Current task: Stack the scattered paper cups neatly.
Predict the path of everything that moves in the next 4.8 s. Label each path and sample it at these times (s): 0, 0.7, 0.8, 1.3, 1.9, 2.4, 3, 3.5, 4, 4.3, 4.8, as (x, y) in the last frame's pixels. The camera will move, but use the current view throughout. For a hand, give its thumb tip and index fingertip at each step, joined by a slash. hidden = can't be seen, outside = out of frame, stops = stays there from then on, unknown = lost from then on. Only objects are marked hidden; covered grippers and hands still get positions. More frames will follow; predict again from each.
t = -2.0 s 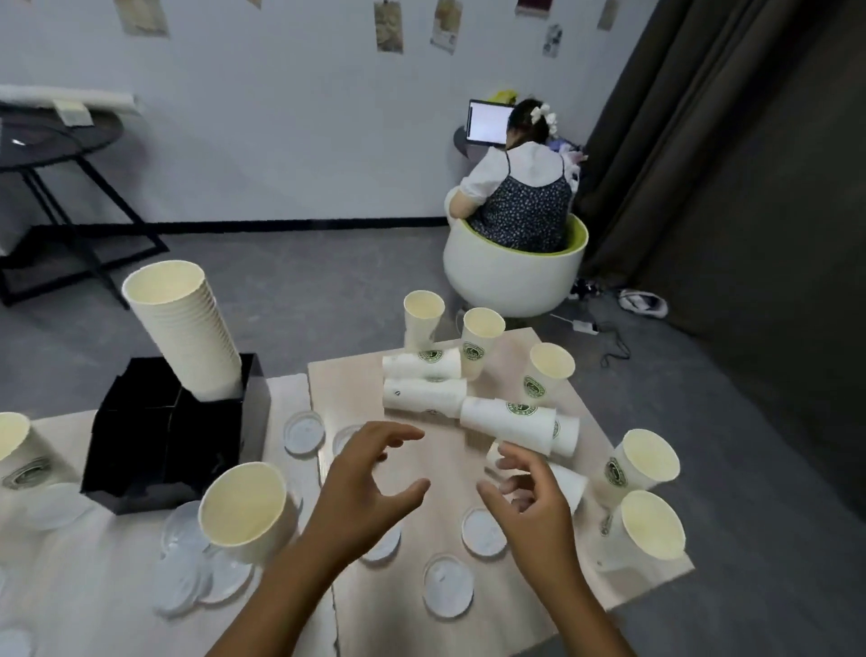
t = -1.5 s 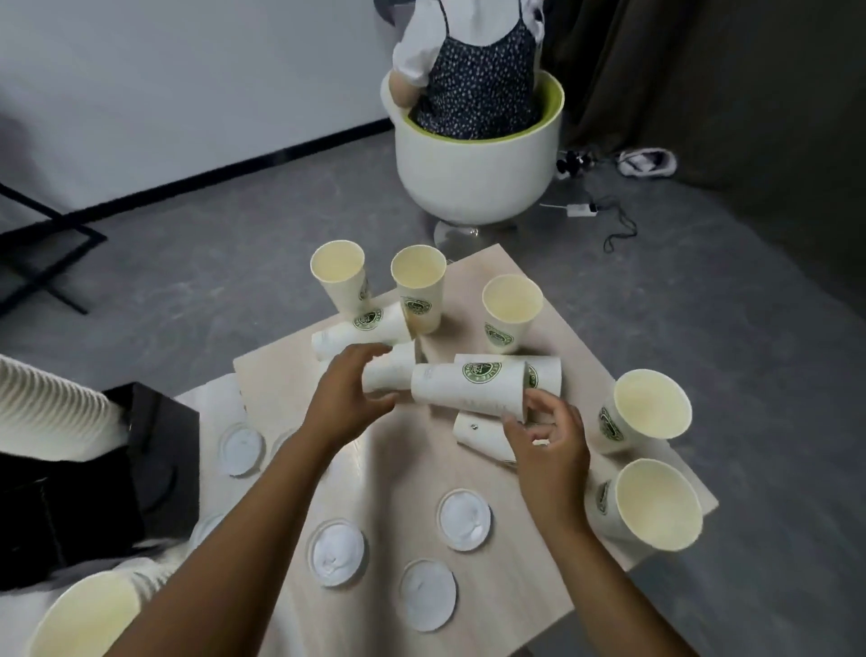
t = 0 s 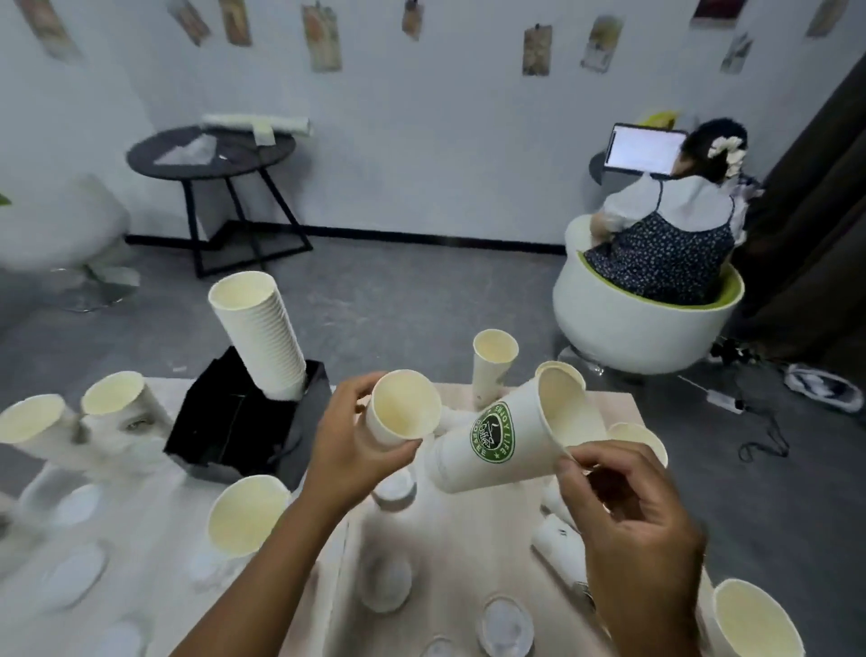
white paper cup with green logo: (399, 412) (177, 496) (182, 507) (165, 539) hidden hidden hidden hidden hidden hidden hidden
white paper cup with green logo: (514, 433) (287, 431) (288, 440) (224, 463) (237, 518) hidden hidden hidden hidden hidden hidden
white paper cup with green logo: (49, 433) (49, 433) (49, 433) (49, 433) (49, 433) (49, 433) (49, 433) (5, 512) (15, 512) outside outside
white paper cup with green logo: hidden (49, 434) (49, 434) (49, 434) (49, 434) (49, 434) (49, 434) (49, 434) (49, 434) (43, 431) outside
left hand: (420, 445)/(390, 385) (178, 547)/(140, 456) (190, 554)/(148, 455) (182, 569)/(146, 472) (178, 576)/(148, 494) outside outside outside outside outside outside
right hand: (552, 463)/(566, 468) (262, 481)/(243, 498) (258, 496)/(236, 505) (176, 525)/(154, 535) (218, 544)/(215, 517) outside/(59, 533) outside outside outside/(40, 388) outside/(48, 392) outside

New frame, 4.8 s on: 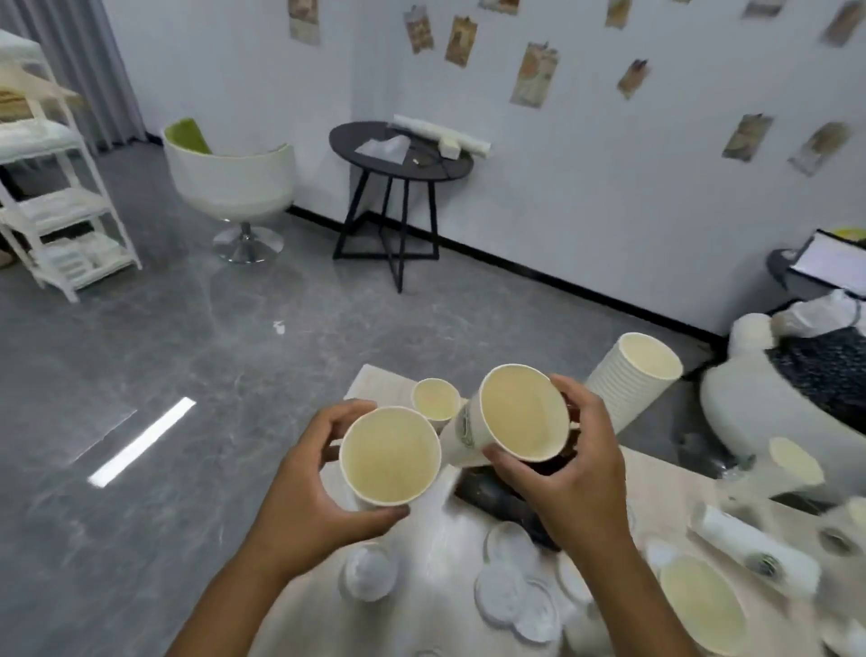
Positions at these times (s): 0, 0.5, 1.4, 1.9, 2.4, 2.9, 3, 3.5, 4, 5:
short stack of white paper cups: (677, 610) (677, 610) (677, 610) (677, 610) (662, 616) (655, 580) (641, 542) (581, 359) (568, 358) (576, 375)
white paper cup with green logo: (388, 459) (736, 486) (792, 556) (711, 601) hidden hidden hidden hidden hidden hidden
white paper cup with green logo: (507, 417) outside outside hidden hidden hidden hidden hidden hidden hidden
left hand: (405, 520)/(377, 415) (821, 599)/(749, 418) outside/(820, 498) outside/(714, 540) (730, 656)/(689, 553) (688, 629)/(670, 532) (668, 589)/(650, 493) (603, 368)/(581, 300) (582, 349)/(563, 302) (602, 353)/(585, 315)
right hand: (488, 459)/(543, 383) outside outside/(861, 565) outside/(776, 580) (717, 653)/(742, 585) (705, 648)/(730, 565) (680, 605)/(722, 526) (599, 370)/(652, 321) (584, 360)/(628, 333) (600, 369)/(639, 343)

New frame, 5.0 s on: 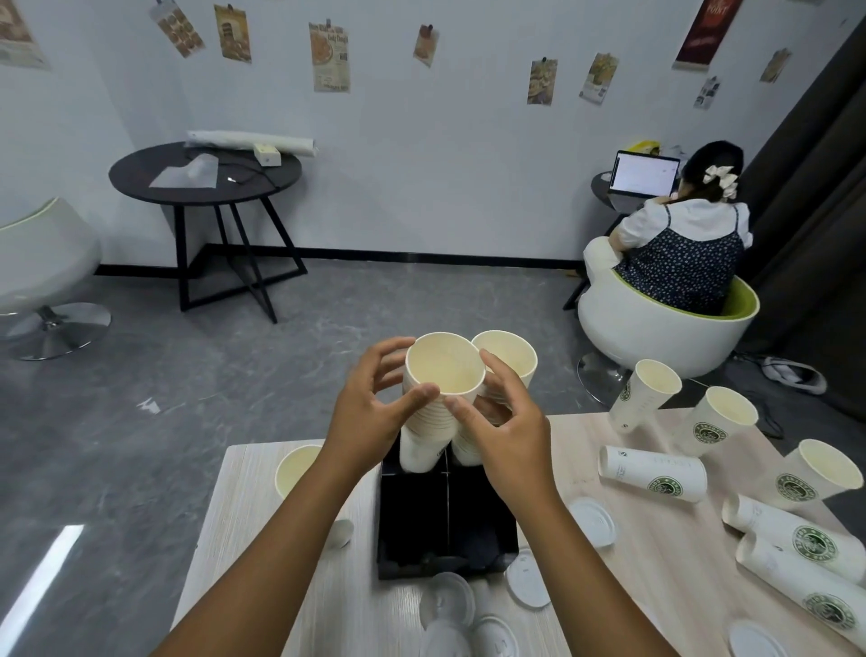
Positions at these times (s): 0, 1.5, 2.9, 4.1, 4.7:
short stack of white paper cups: (436, 401) (403, 441) (324, 546) (333, 549) (333, 549)
left hand: (439, 387)/(414, 343) (401, 452)/(357, 380) (308, 593)/(273, 518) (308, 489)/(281, 436) (276, 541)/(229, 439)
right hand: (447, 399)/(479, 352) (420, 455)/(455, 380) (332, 589)/(356, 505) (305, 490)/(312, 435) (305, 522)/(325, 411)

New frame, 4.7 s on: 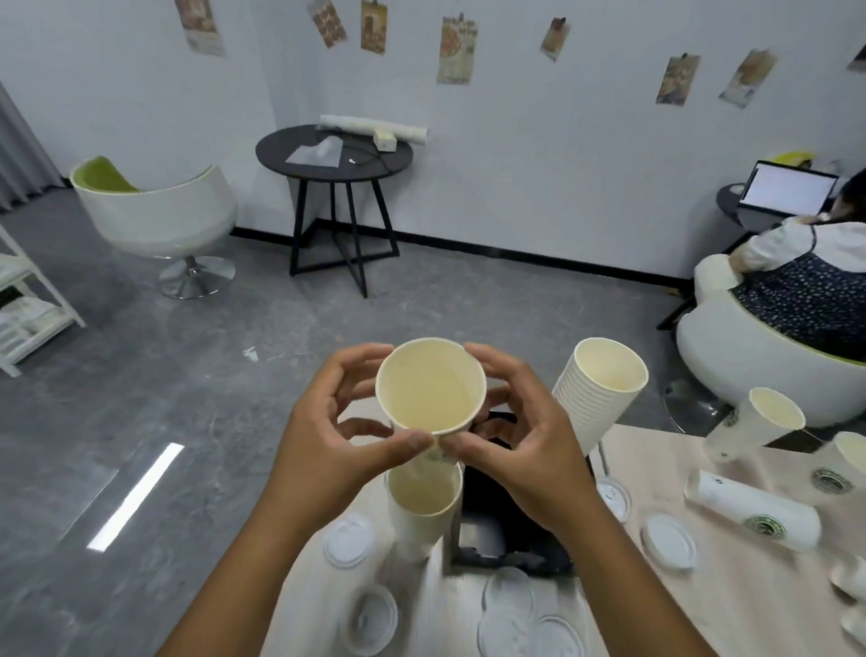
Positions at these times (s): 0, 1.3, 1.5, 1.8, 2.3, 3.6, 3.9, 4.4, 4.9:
white paper cup with green logo: (755, 424) (755, 424) (755, 424) (755, 424) (801, 432) (792, 435) (786, 480) (604, 595) (429, 492)
white paper cup with green logo: (836, 469) (836, 469) (836, 469) (836, 469) (845, 462) outside outside (632, 542) (435, 429)
left hand: (429, 443)/(397, 358) outside outside (832, 458)/(796, 390) (813, 438)/(757, 371) (839, 485)/(827, 415) (847, 553)/(831, 463) outside/(602, 548) (425, 473)/(400, 414)
right hand: (441, 441)/(468, 353) outside outside outside (838, 466)/outside outside outside outside/(666, 497) (421, 508)/(450, 390)

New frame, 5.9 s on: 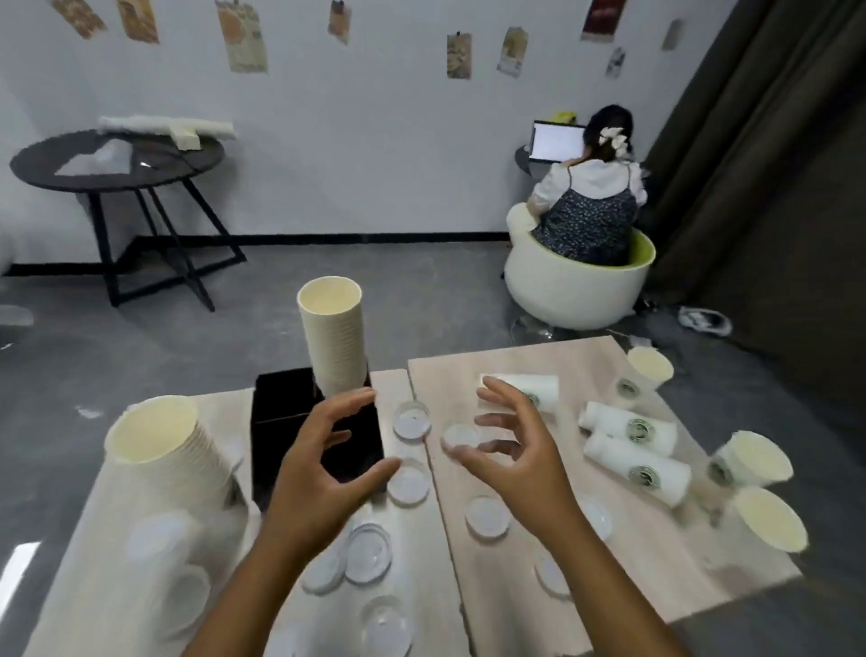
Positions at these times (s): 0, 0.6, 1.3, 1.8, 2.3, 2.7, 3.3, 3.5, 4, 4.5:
white paper cup with green logo: (744, 465) (744, 465) (767, 462) (834, 492) (761, 517) (750, 534) (698, 506) (678, 506) hidden hidden
white paper cup with green logo: (758, 526) (758, 526) (758, 526) (758, 526) (757, 524) (742, 544) (685, 520) (665, 520) (685, 531) (680, 520)
white paper cup with green logo: (637, 470) (637, 470) (637, 470) (637, 470) (637, 470) (626, 469) (617, 425) (652, 421) (726, 470) (694, 481)
left hand: (395, 463)/(374, 397) (656, 401)/(652, 351) (732, 492)/(723, 442) (735, 495)/(725, 441) (776, 533)/(763, 475) (690, 507)/(697, 460) (681, 442)/(649, 387) (735, 447)/(688, 372) (768, 507)/(765, 424) (759, 511)/(739, 434)
right hand: (455, 447)/(485, 381) (767, 416)/(814, 369) (768, 471)/(797, 438) (861, 511)/outside (773, 526)/(786, 487) (748, 547)/(772, 497) (700, 529)/(729, 472) (678, 529)/(704, 473) (706, 533)/(750, 482) (706, 534)/(739, 487)

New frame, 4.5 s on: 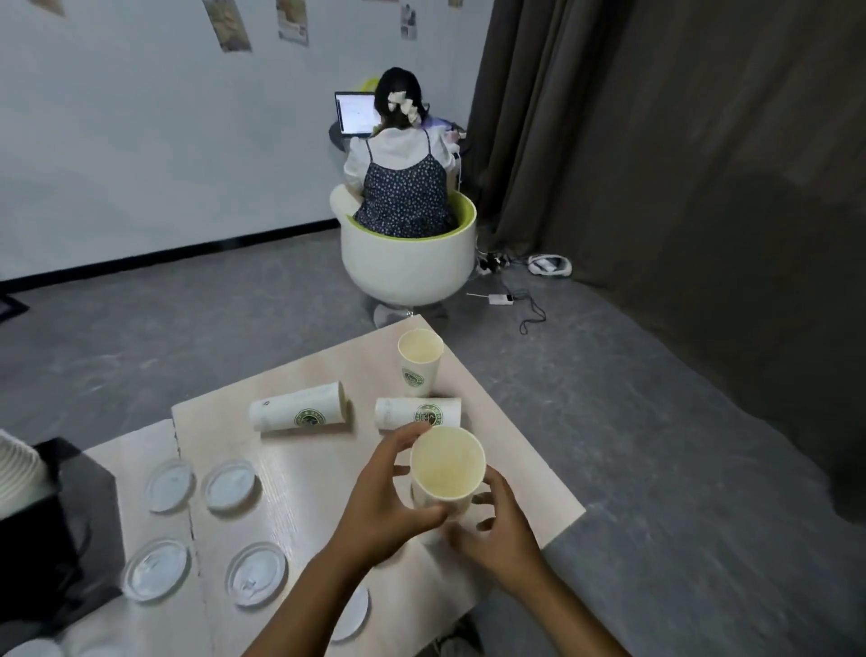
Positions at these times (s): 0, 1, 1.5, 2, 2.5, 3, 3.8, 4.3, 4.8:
white paper cup with green logo: (447, 467) (436, 489) (436, 489) (436, 489) hidden hidden hidden hidden hidden
white paper cup with green logo: (419, 360) (422, 354) (417, 347) (447, 334) (446, 474) (440, 506) hidden hidden hidden
white paper cup with green logo: (298, 408) (309, 414) (301, 419) (305, 346) (399, 376) (434, 432) (418, 492) (409, 513) (409, 513)
white paper cup with green logo: (418, 413) (418, 413) (418, 413) (418, 413) (418, 413) (418, 413) (418, 413) (418, 413) (424, 435)
left hand: (454, 506)/(429, 427) (347, 422)/(331, 374) (352, 409)/(337, 371) (350, 366)/(284, 305) (429, 441)/(341, 330) (459, 468)/(415, 391) (443, 507)/(409, 440) (434, 422)/(432, 382) (428, 449)/(432, 409)
right hand: (441, 531)/(466, 470) (422, 372)/(428, 326) (416, 367)/(423, 324) (456, 368)/(460, 298) (445, 502)/(457, 434) (456, 492)/(483, 409) (449, 507)/(447, 450) (463, 442)/(468, 392) (454, 440)/(446, 413)

